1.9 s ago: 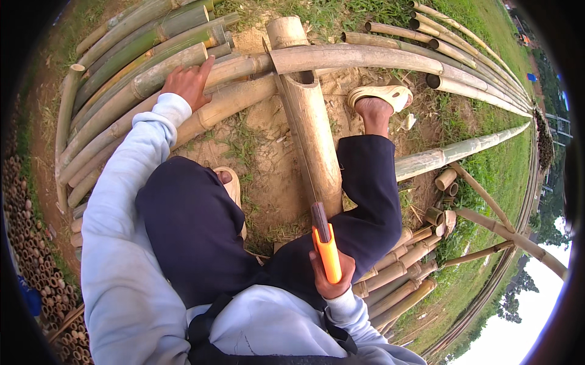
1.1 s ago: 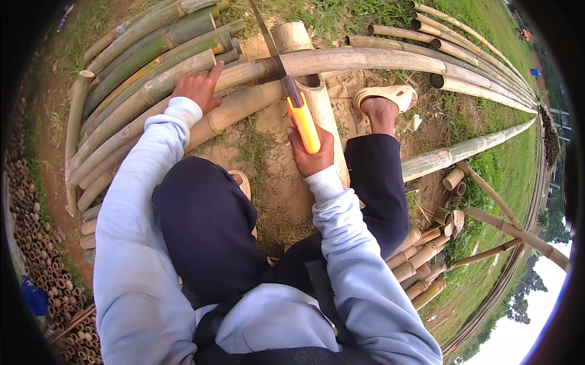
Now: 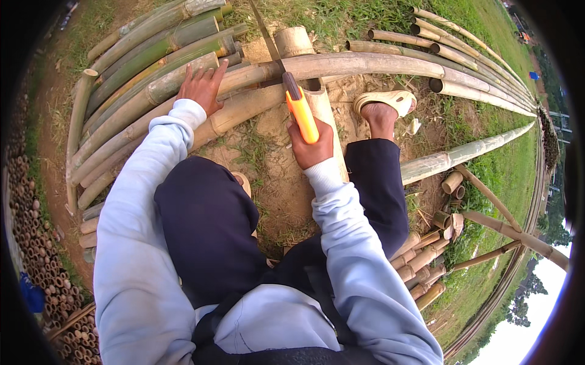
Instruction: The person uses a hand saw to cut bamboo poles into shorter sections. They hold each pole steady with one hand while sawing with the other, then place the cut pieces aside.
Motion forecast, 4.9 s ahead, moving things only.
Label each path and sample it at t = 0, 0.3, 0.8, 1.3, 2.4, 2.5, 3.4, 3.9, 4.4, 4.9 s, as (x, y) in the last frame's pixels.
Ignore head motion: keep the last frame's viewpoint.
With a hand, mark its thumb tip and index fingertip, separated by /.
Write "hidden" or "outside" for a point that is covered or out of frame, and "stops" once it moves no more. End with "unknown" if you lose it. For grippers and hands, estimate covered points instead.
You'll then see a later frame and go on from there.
hand saw with orange handle: (288, 80) (289, 80) (290, 82) (296, 112) (300, 129) (295, 109) (310, 163) (295, 117) (285, 79) (295, 92)
short tan bamboo section with orange patch: (160, 109) (158, 121) (151, 124) (155, 122) (158, 124) (158, 121) (155, 123) (154, 122) (155, 119) (159, 116)
thin bamboo measuring stick: (126, 139) (241, 161) stops
left hand: (219, 102)/(226, 58) (228, 122)/(219, 77) (221, 102)/(217, 67) (220, 105)/(215, 81) (219, 108)/(214, 84) (223, 104)/(218, 80) (217, 105)/(213, 79) (218, 104)/(214, 79) stops
right hand: (291, 126)/(297, 131) (288, 124)/(293, 125) (291, 127)/(295, 128) (302, 153)/(307, 161) (311, 216)/(313, 209) (300, 164)/(305, 163) (309, 210)/(312, 205) (299, 168)/(303, 166) (289, 127)/(295, 132) (297, 144)/(301, 148)

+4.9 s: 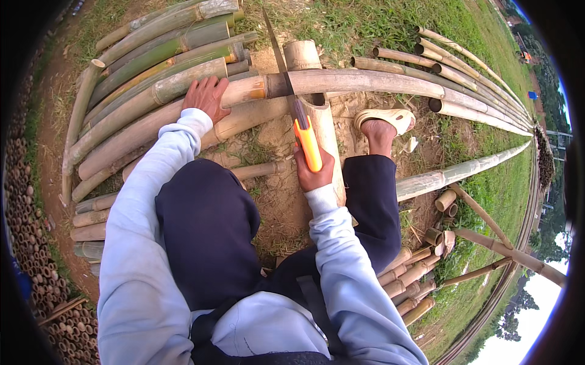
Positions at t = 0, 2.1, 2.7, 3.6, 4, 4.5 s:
hand saw with orange handle: (296, 105) (307, 183) (302, 160) (305, 179) (293, 122) (283, 110)
left hand: (222, 111)/(220, 86) (217, 116)/(215, 91) (219, 113)/(216, 87) (216, 114)/(213, 89) (218, 113)/(216, 88) (209, 115)/(208, 88)
right hand: (295, 157)/(299, 161) (305, 228)/(308, 218) (301, 204)/(304, 200) (303, 221)/(306, 213) (296, 173)/(300, 174) (289, 160)/(293, 160)

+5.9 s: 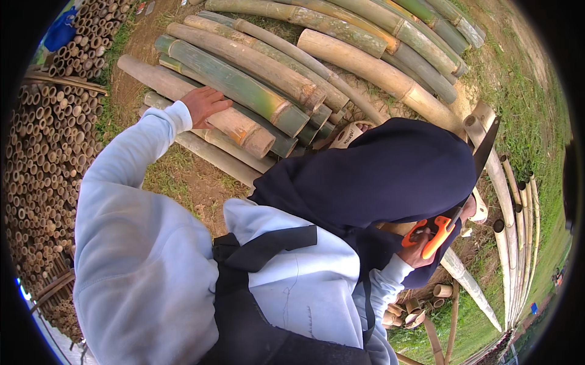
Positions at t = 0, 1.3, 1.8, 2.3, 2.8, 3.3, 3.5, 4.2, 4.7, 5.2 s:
hand saw with orange handle: (464, 192) (475, 261) (447, 290) (461, 305) (466, 302) (473, 291) (481, 282) (497, 248) stops
long pale bamboo pole: (500, 182) (500, 182) (502, 203) (506, 212) (490, 184) (481, 160) (470, 143) stops
short tan bamboo section with orange patch: (197, 102) (249, 25) stops
thin bamboo measuring stick: (378, 132) (378, 132) (378, 132) (378, 132) (378, 132) (378, 132) (378, 132) (354, 105) (350, 82) (411, 49)
left hand: (207, 127)/(229, 102) (463, 134)/(468, 127) (472, 154)/(484, 140) (470, 145)/(484, 130) (335, 22)/(364, 5) (333, 21)/(352, 6) (349, 38)/(367, 31) (342, 109)/(350, 98) (353, 97)/(358, 87) (437, 83)/(428, 61)
right hand: (428, 230)/(437, 226) (435, 281)/(432, 280) (413, 303)/(412, 300) (419, 316)/(420, 315) (421, 315)/(427, 313) (425, 308)/(432, 305) (431, 305)/(435, 302) (446, 285)/(445, 288) (442, 285)/(432, 285) (444, 284)/(432, 284)

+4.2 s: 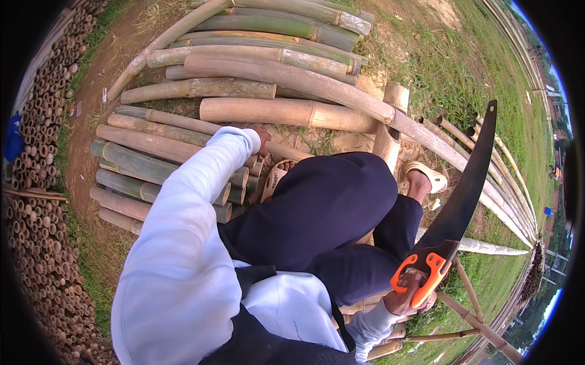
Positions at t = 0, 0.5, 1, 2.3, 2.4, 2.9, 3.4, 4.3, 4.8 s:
hand saw with orange handle: (457, 214) (454, 215) (456, 213) (438, 210) (437, 209) (437, 218) (434, 212) (427, 198) (383, 164)
long pale bamboo pole: (393, 117) (393, 117) (393, 117) (393, 117) (393, 117) (412, 134) (410, 134) stops
thin bamboo measuring stick: (272, 148) (259, 131) (299, 80) (342, 86) (347, 84) (387, 99) (388, 100) (338, 85) (313, 75)
left hand: (263, 156)/(267, 141) (265, 144)/(267, 132) (327, 98)/(313, 80) (329, 92)/(326, 73) (331, 96)/(332, 73) (371, 116)/(371, 95) (370, 116)/(375, 98) (327, 103)/(335, 87) (325, 99)/(335, 82)
right hand: (418, 273)/(419, 276) (416, 274)/(406, 278) (418, 272)/(406, 277) (406, 261)/(404, 259) (405, 260)/(403, 259) (407, 265)/(404, 260) (405, 261)/(401, 261) (399, 251)/(399, 247) (367, 210)/(371, 205)

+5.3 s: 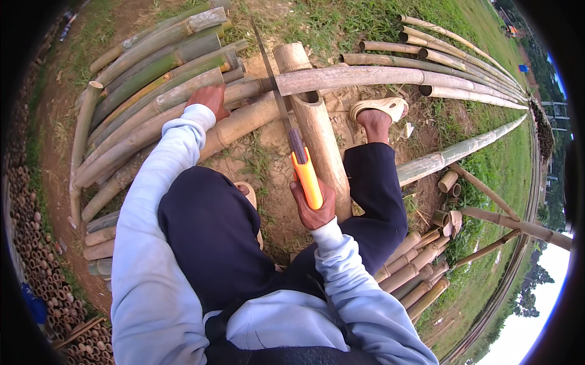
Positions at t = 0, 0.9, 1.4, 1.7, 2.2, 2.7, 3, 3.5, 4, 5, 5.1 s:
hand saw with orange handle: (292, 132) (288, 100) (299, 150) (299, 166) (292, 143) (285, 100) (283, 98) (285, 99) (289, 98) (300, 165) (289, 103)
long pale bamboo pole: (338, 77) (332, 77) (322, 76) (321, 77) (322, 75) (322, 78) (325, 79) (324, 78) (328, 77) (319, 76) (329, 78)
thin bamboo measuring stick: (178, 110) (179, 109) (176, 113) (174, 114) (173, 111) (172, 115) (225, 156) stops
left hand: (224, 113)/(220, 91) (228, 112)/(222, 95) (226, 114)/(219, 97) (223, 113)/(218, 95) (223, 112)/(218, 93) (227, 116)/(221, 94) (236, 116)/(224, 85) (229, 90)/(214, 95) stops
right hand: (294, 187)/(297, 185) (290, 159)/(295, 165) (303, 201)/(304, 195) (299, 216)/(302, 213) (293, 195)/(297, 196) (286, 147)/(290, 152) (284, 145)/(289, 150) (285, 155)/(290, 161) (289, 152)/(292, 156) (302, 217)/(303, 213) (289, 156)/(294, 164)

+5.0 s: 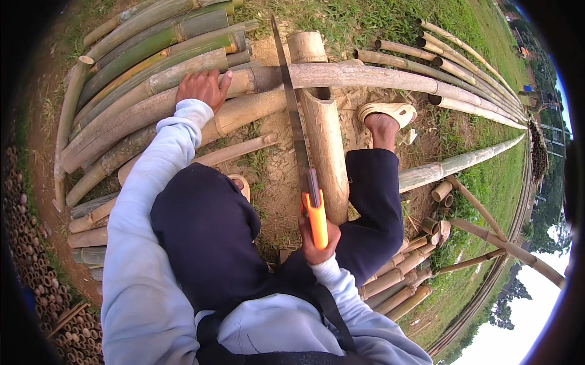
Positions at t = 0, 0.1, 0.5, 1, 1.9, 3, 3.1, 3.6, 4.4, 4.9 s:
hand saw with orange handle: (304, 164) (300, 95) (303, 137) (304, 160) (300, 145) (308, 201) (310, 200) (310, 198) (294, 101) (299, 143)
right hand: (301, 220)/(303, 215) (294, 154)/(297, 162) (300, 196)/(302, 190) (301, 213)/(303, 211) (293, 202)/(297, 202) (301, 238)/(307, 223) (302, 241)/(308, 225) (306, 246)/(310, 234) (290, 161)/(293, 161) (296, 200)/(300, 201)

